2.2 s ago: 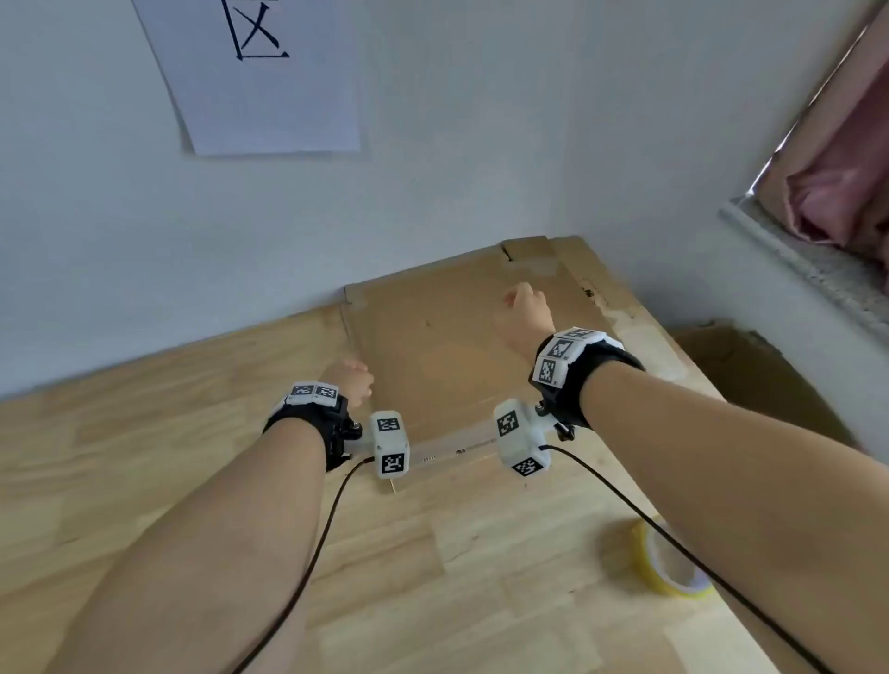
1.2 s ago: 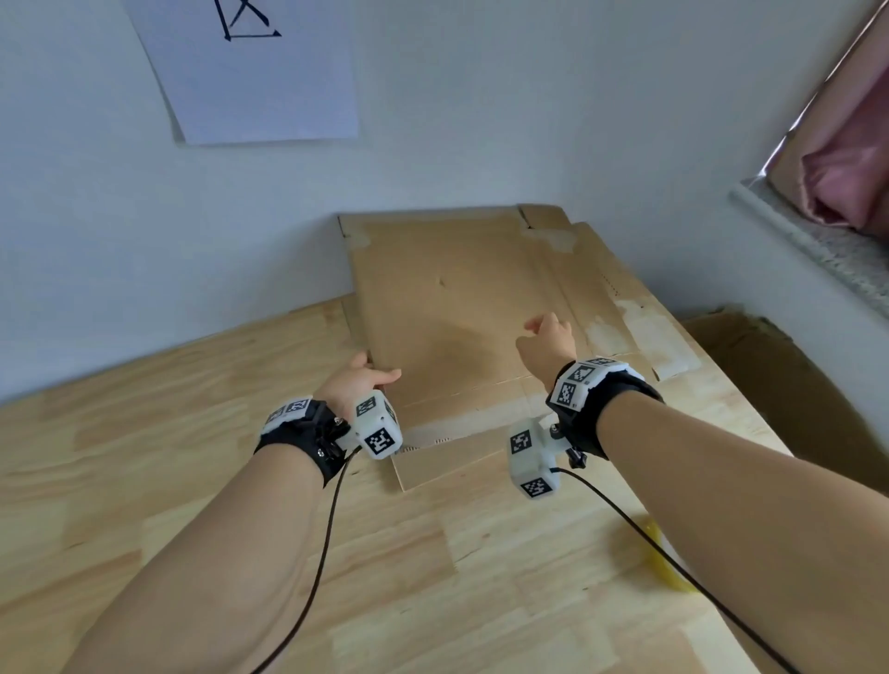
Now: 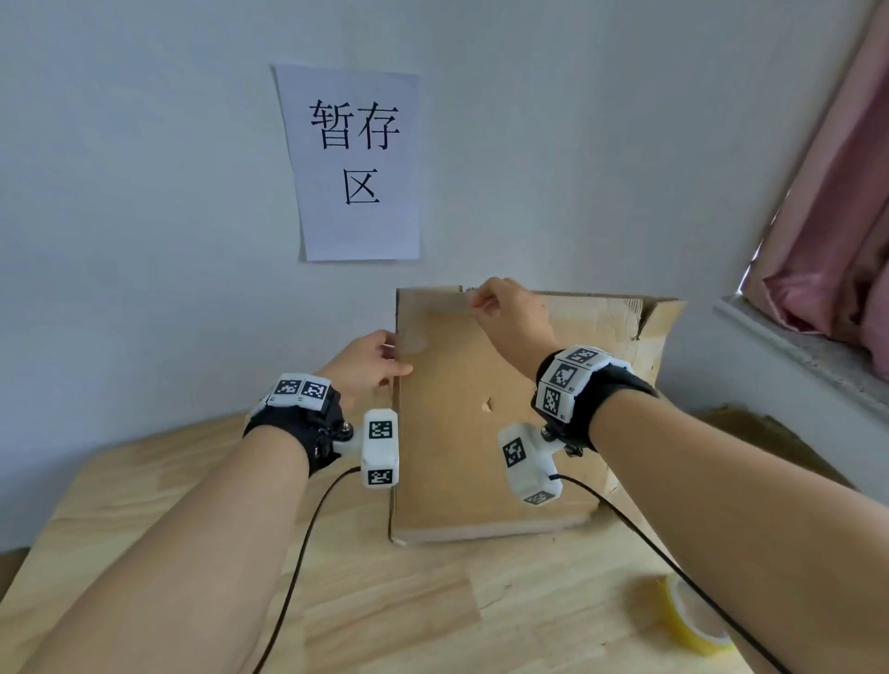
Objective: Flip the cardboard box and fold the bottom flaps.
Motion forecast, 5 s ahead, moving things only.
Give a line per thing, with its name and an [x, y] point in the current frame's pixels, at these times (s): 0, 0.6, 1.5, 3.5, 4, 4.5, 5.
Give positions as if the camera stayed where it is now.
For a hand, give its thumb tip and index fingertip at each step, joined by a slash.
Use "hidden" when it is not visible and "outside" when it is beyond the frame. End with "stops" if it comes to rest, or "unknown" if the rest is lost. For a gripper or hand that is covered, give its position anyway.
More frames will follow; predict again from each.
brown cardboard box: [507, 414] [526, 432] [474, 409] [462, 439] [439, 415] [442, 415] [436, 426]
left hand: [409, 369]/[408, 347] [414, 366]/[418, 352] [409, 330]/[425, 287] [347, 489]/[378, 449] [376, 457]/[378, 416] [384, 334]/[360, 289] [390, 335]/[371, 338]
right hand: [481, 309]/[471, 307] [540, 336]/[536, 312] [508, 320]/[492, 323] [557, 428]/[545, 419] [571, 428]/[573, 428] [595, 448]/[581, 436] [594, 458]/[582, 445]

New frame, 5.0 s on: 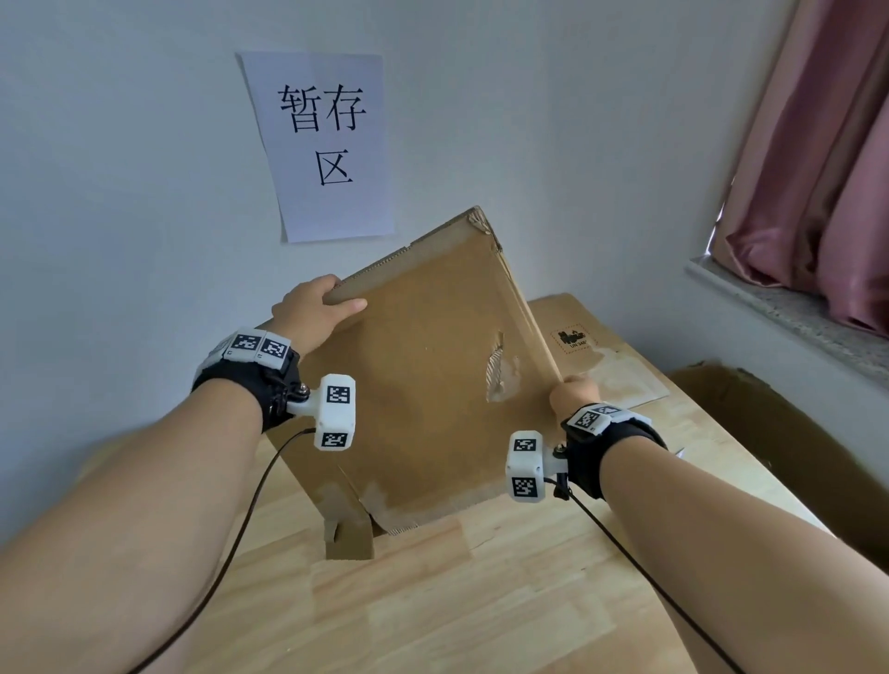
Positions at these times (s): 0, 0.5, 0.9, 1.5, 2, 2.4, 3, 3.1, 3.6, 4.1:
brown cardboard box: [417, 382] [407, 300] [406, 373] [409, 384] [405, 372] [408, 361] [419, 364] [418, 363] [420, 365] [421, 379]
left hand: [367, 296]/[350, 303] [378, 240]/[361, 237] [392, 308]/[388, 298] [394, 347]/[383, 334] [352, 333]/[341, 324] [350, 346]/[350, 339] [406, 366]/[404, 340] [405, 370]/[406, 343] [411, 359]/[416, 334] [414, 384]/[428, 369]
right hand: [561, 399]/[552, 391] [523, 341]/[530, 334] [545, 284]/[533, 297] [513, 304]/[518, 310] [527, 280]/[537, 299] [548, 286]/[546, 300] [563, 297]/[556, 309] [563, 300]/[555, 315] [570, 280]/[555, 297] [551, 361]/[552, 342]

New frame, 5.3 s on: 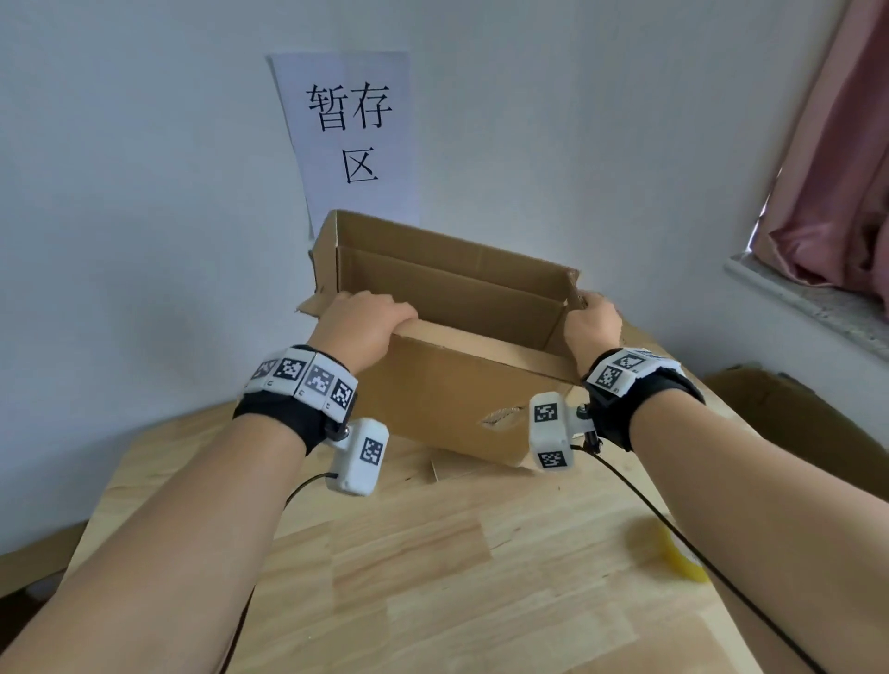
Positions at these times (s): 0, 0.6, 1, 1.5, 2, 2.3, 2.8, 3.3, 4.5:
brown cardboard box: [444, 347] [420, 402] [409, 405] [409, 414] [434, 417] [435, 414] [433, 414] [423, 421] [417, 424]
left hand: [375, 317]/[419, 314] [353, 395]/[387, 389] [355, 403]/[385, 384] [406, 414]/[393, 401] [392, 357]/[404, 339] [374, 343]/[400, 344] [381, 323]/[387, 322] [373, 326]/[372, 315] [325, 412]/[298, 369]
right hand: [584, 324]/[567, 299] [541, 324]/[526, 292] [520, 348]/[502, 311] [528, 366]/[512, 323] [528, 362]/[523, 344] [537, 364]/[519, 345] [521, 369]/[533, 352] [513, 381]/[556, 356] [509, 367]/[499, 311]

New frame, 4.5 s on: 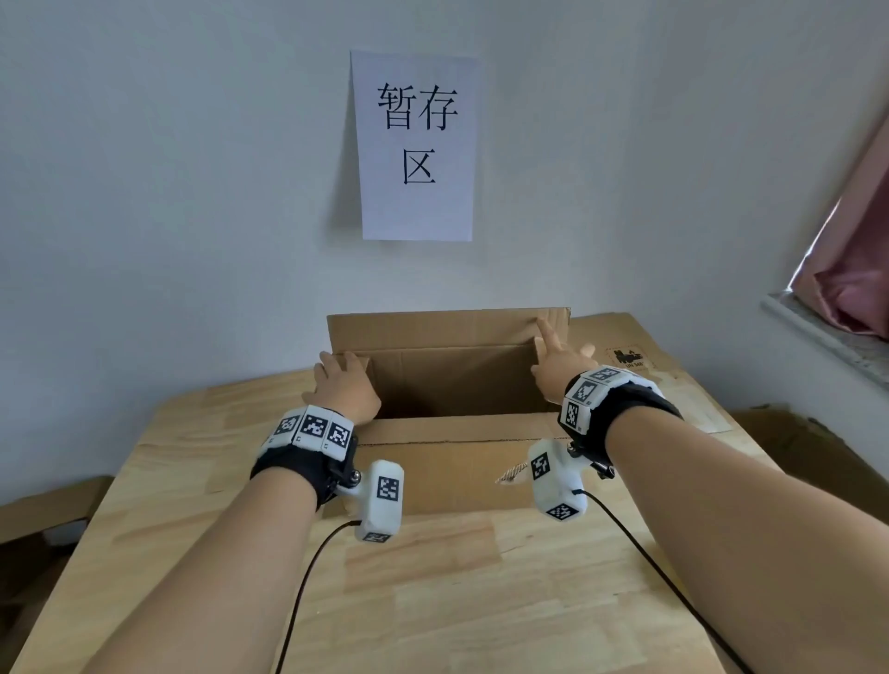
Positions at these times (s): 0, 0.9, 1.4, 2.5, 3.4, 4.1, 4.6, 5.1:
brown cardboard box: [451, 417] [442, 427] [450, 418] [433, 409] [440, 413] [448, 412] [446, 420] [444, 421]
left hand: [365, 394]/[344, 350] [324, 387]/[337, 379] [303, 375]/[341, 384] [328, 427]/[329, 388] [323, 388]/[308, 382] [350, 377]/[351, 324] [457, 374]/[458, 342] [464, 412]/[455, 362]
right hand: [548, 373]/[543, 317] [535, 373]/[549, 351] [565, 356]/[564, 360] [557, 396]/[549, 345] [551, 371]/[557, 353] [559, 365]/[565, 365] [559, 370]/[562, 366] [559, 352]/[554, 357]

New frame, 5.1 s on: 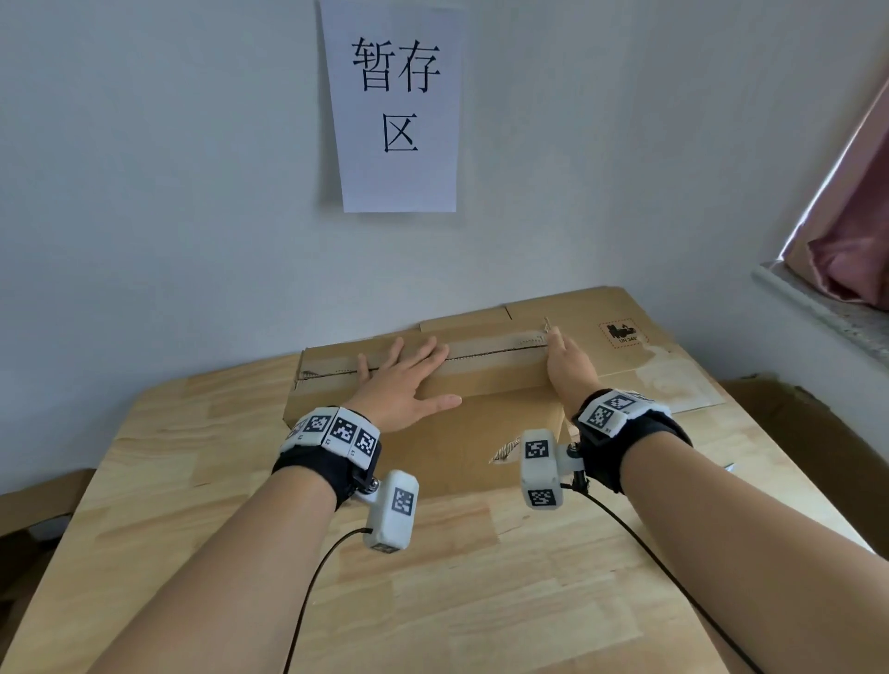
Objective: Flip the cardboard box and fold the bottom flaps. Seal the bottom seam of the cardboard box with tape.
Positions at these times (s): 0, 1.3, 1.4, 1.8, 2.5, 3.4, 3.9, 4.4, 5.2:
brown cardboard box: [438, 407] [456, 399] [465, 394] [472, 404] [476, 408] [478, 407] [478, 406] [484, 405] [485, 399]
yellow tape roll: hidden hidden hidden hidden hidden [699, 551] [699, 551] [736, 538] [718, 513]
left hand: [459, 398]/[447, 345] [327, 342]/[323, 335] [339, 340]/[335, 334] [352, 352]/[347, 344] [527, 428]/[525, 352] [531, 421]/[531, 351] [593, 418]/[591, 345] stops
right hand: [557, 331]/[551, 336] [584, 327]/[584, 325] [595, 320]/[593, 319] [598, 334]/[599, 330] [608, 345]/[609, 338] [603, 347]/[599, 322] [618, 352]/[610, 337] [666, 524]/[679, 542] [708, 507]/[701, 508]

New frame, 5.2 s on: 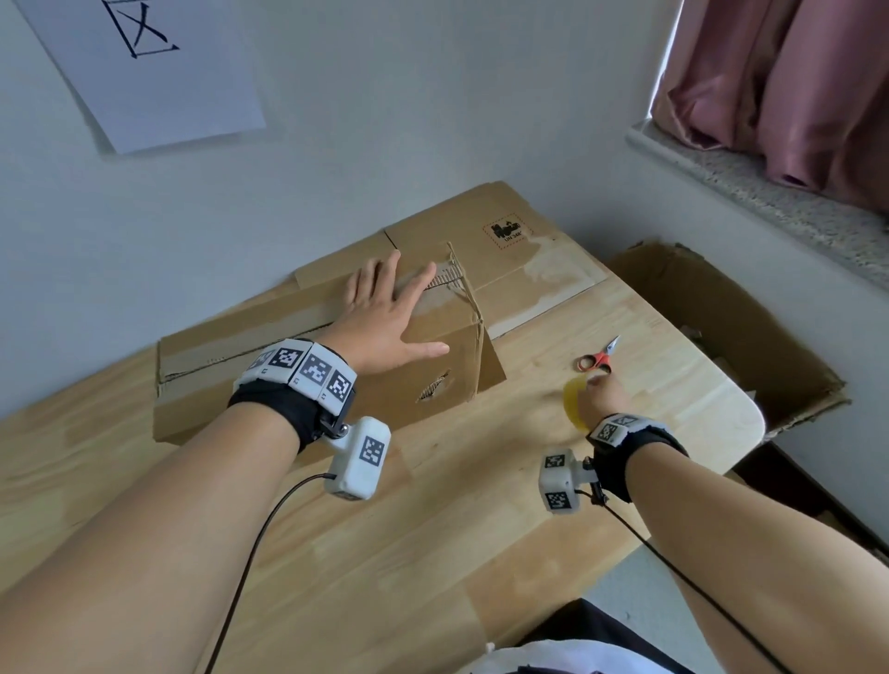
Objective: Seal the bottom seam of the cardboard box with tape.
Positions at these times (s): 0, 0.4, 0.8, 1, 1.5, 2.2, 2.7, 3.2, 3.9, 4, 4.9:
brown cardboard box: [326, 359] [321, 355] [317, 362] [316, 364] [320, 371] [301, 376] [288, 380] [299, 378] [319, 369] stops
yellow tape roll: [583, 403] [490, 228] [423, 241] [406, 247] [389, 250] [248, 297] [238, 301] [242, 306] [456, 229] [457, 249] [468, 272]
left hand: [447, 346]/[433, 264] [444, 347]/[429, 265] [440, 348]/[424, 268] [445, 348]/[403, 260] [329, 389]/[312, 289] [315, 389]/[287, 297] [108, 342]/[180, 359] [169, 354]/[143, 334] [167, 354]/[141, 336] [166, 354]/[142, 337] [167, 348]/[159, 324]
right hand: [587, 392]/[584, 394] [534, 174]/[523, 188] [467, 178]/[458, 196] [447, 191]/[446, 210] [439, 185]/[438, 207] [295, 223]/[305, 238] [291, 221]/[300, 239] [293, 226]/[303, 243] [453, 232]/[441, 219] [459, 248]/[449, 234] [431, 254]/[450, 268]

